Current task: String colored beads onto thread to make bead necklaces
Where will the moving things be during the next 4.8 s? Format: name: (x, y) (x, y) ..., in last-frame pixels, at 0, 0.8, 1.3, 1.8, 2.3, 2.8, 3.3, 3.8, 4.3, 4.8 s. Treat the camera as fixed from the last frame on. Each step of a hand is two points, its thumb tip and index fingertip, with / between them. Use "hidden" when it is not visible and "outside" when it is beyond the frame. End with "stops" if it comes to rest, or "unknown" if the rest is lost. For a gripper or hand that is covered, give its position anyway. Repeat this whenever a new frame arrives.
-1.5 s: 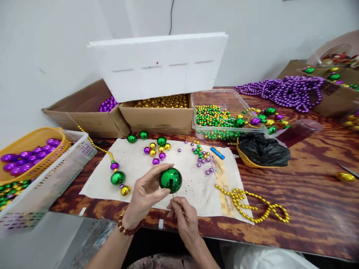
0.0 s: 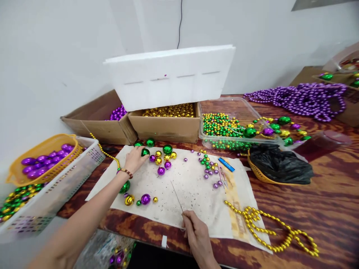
large green bead: (167, 150) (171, 143) (194, 192) (181, 194) (164, 178) (166, 180) (171, 185) (173, 187) (174, 186) (169, 178)
long threading needle: (177, 197) (180, 195) (185, 193) (192, 191) (172, 204) stops
left hand: (147, 154)/(146, 148) (172, 145)/(170, 140) (192, 197)/(192, 181) (181, 197)/(181, 180) (162, 176)/(163, 162) (164, 180)/(165, 165) (169, 189)/(169, 170) (171, 192)/(172, 174) (171, 189)/(171, 173) (164, 178)/(165, 164)
right hand: (185, 215)/(181, 219) (186, 214)/(182, 220) (200, 197)/(195, 200) (191, 215)/(186, 212) (178, 227)/(173, 227) (178, 225)/(173, 226) (178, 220)/(173, 220) (178, 215)/(173, 217) (176, 216)/(171, 219) (178, 224)/(173, 226)

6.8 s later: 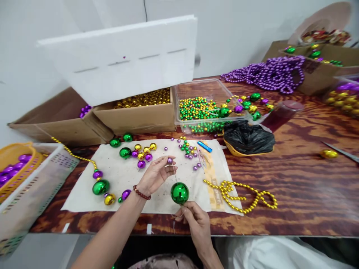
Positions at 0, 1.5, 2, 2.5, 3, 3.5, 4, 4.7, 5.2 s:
large green bead: (179, 193) (156, 191) (156, 215) (143, 205) (132, 196) (124, 190) stops
long threading needle: (176, 177) (168, 177) (213, 174) (258, 175) (281, 188) (236, 172) (196, 178) (172, 192) (165, 192)
small lilac bead: (169, 161) (161, 176) hidden hidden hidden (148, 194) stops
medium gold bead: (141, 156) (141, 156) (141, 156) (141, 156) (141, 156) (142, 154) (146, 161) (157, 174) (153, 171)
left hand: (169, 158)/(174, 159) (166, 168)/(171, 170) (188, 192)/(191, 199) (159, 189)/(160, 192) (153, 194)/(151, 195) (143, 157)/(143, 152) (143, 157)/(148, 154) (158, 178)/(157, 167) (152, 175)/(151, 163)
right hand: (182, 206)/(180, 212) (174, 197)/(180, 180) (200, 180)/(200, 181) (238, 185)/(238, 185) (267, 192)/(273, 197) (220, 193)/(219, 188) (194, 198)/(194, 197) (175, 209)/(171, 211) (170, 208)/(167, 213)

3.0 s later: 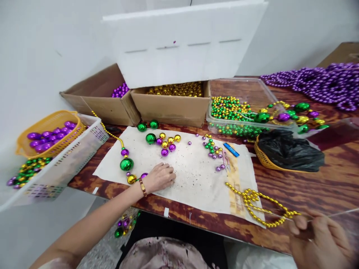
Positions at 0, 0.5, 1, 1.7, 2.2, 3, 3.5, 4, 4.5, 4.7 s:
large green bead: (169, 178) (158, 171) stops
long threading needle: (335, 214) (272, 184) (223, 178) (194, 185) (188, 183) (191, 185) (189, 184) (186, 184) stops
medium gold bead: (165, 145) (167, 142) (176, 150) (190, 164) (188, 160) (196, 172) (193, 172) (187, 163) stops
left hand: (174, 182)/(171, 182) (168, 145)/(168, 141) (175, 145)/(178, 144) (190, 169)/(191, 158) (187, 164)/(187, 153) (197, 175)/(198, 163) (194, 175)/(195, 163) (187, 167)/(187, 154) stops
right hand: (313, 213)/(318, 221) (249, 200)/(246, 194) (220, 197)/(216, 195) (197, 201)/(191, 202) (192, 199)/(187, 203) (192, 193)/(186, 196) (191, 193)/(186, 197) (190, 198)/(185, 202) stops

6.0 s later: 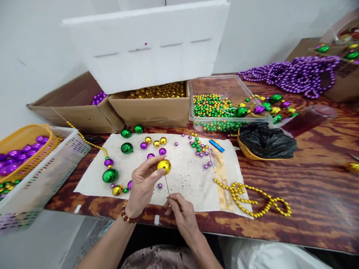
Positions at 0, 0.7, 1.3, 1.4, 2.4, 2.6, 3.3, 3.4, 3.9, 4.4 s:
long threading needle: (167, 186) (168, 186) (169, 186) (173, 176) (201, 173) (201, 174) (196, 176) (190, 175) (181, 178) (185, 173)
medium gold bead: (164, 167) (164, 166) (168, 175) (172, 179) (200, 184) (199, 185) (197, 188) (193, 187) (185, 190) (188, 187)
small green bead: hidden hidden hidden hidden hidden hidden (190, 149) (183, 153) (173, 155) (185, 177)
left hand: (164, 169)/(163, 158) (163, 168)/(162, 156) (169, 179)/(169, 167) (171, 182)/(172, 170) (197, 156)/(201, 152) (200, 151)/(200, 149) (191, 147)/(193, 148) (182, 152)/(186, 151) (172, 154)/(175, 153) (186, 176)/(186, 165)
right hand: (171, 200)/(166, 204) (171, 200)/(166, 203) (170, 193)/(165, 198) (171, 192)/(167, 197) (201, 196)/(197, 196) (201, 197)/(197, 198) (199, 199)/(195, 200) (195, 200)/(192, 201) (190, 203)/(185, 204) (191, 196)/(188, 198)

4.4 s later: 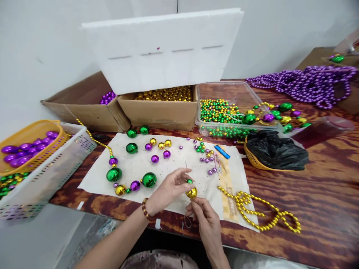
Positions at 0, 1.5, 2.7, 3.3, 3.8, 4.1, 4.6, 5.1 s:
long threading needle: (189, 178) (186, 177) (180, 177) (176, 177) (177, 176) (176, 175) (176, 176) (189, 178)
medium gold bead: (192, 192) (189, 191) (182, 191) (180, 192) (179, 189) (178, 188) (176, 186) (190, 190)
small green bead: (190, 182) (187, 182) (181, 184) (178, 185) (178, 182) (177, 180) (176, 179) (189, 182)
medium purple bead: (155, 158) (173, 164) (174, 158) (173, 157) (177, 163) (177, 166) (177, 170) (189, 174)
left hand: (192, 181)/(192, 170) (176, 169)/(175, 156) (175, 161)/(175, 151) (171, 157)/(173, 148) (175, 165)/(176, 154) (175, 169)/(176, 158) (176, 173)/(176, 162) (191, 166)/(193, 162)
right hand: (194, 202)/(191, 203) (193, 201)/(189, 203) (185, 200)/(181, 203) (182, 200)/(177, 205) (181, 197)/(176, 201) (179, 195)/(175, 199) (178, 193)/(174, 196) (191, 194)/(188, 197)

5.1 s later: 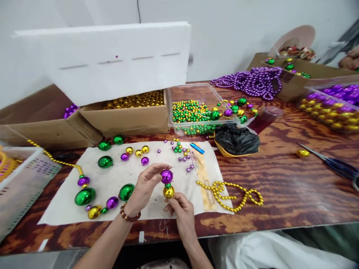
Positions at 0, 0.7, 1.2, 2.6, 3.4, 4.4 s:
long threading needle: (167, 181) (170, 183) (170, 177) (163, 184) (196, 180) (212, 175)
medium purple bead: (167, 177) (169, 181) (170, 175) (161, 179) (188, 182) (182, 190)
small gold bead: hidden hidden (163, 156) (150, 166) (191, 180) (188, 189)
left hand: (163, 170)/(167, 165) (186, 155)/(189, 156) (163, 156)/(167, 153) (149, 165)/(152, 162) (193, 184)/(194, 176) (190, 193)/(191, 191)
right hand: (170, 197)/(168, 201) (176, 200)/(173, 204) (178, 203)/(176, 208) (175, 204)/(175, 214) (195, 186)/(195, 182) (200, 182)/(203, 178)

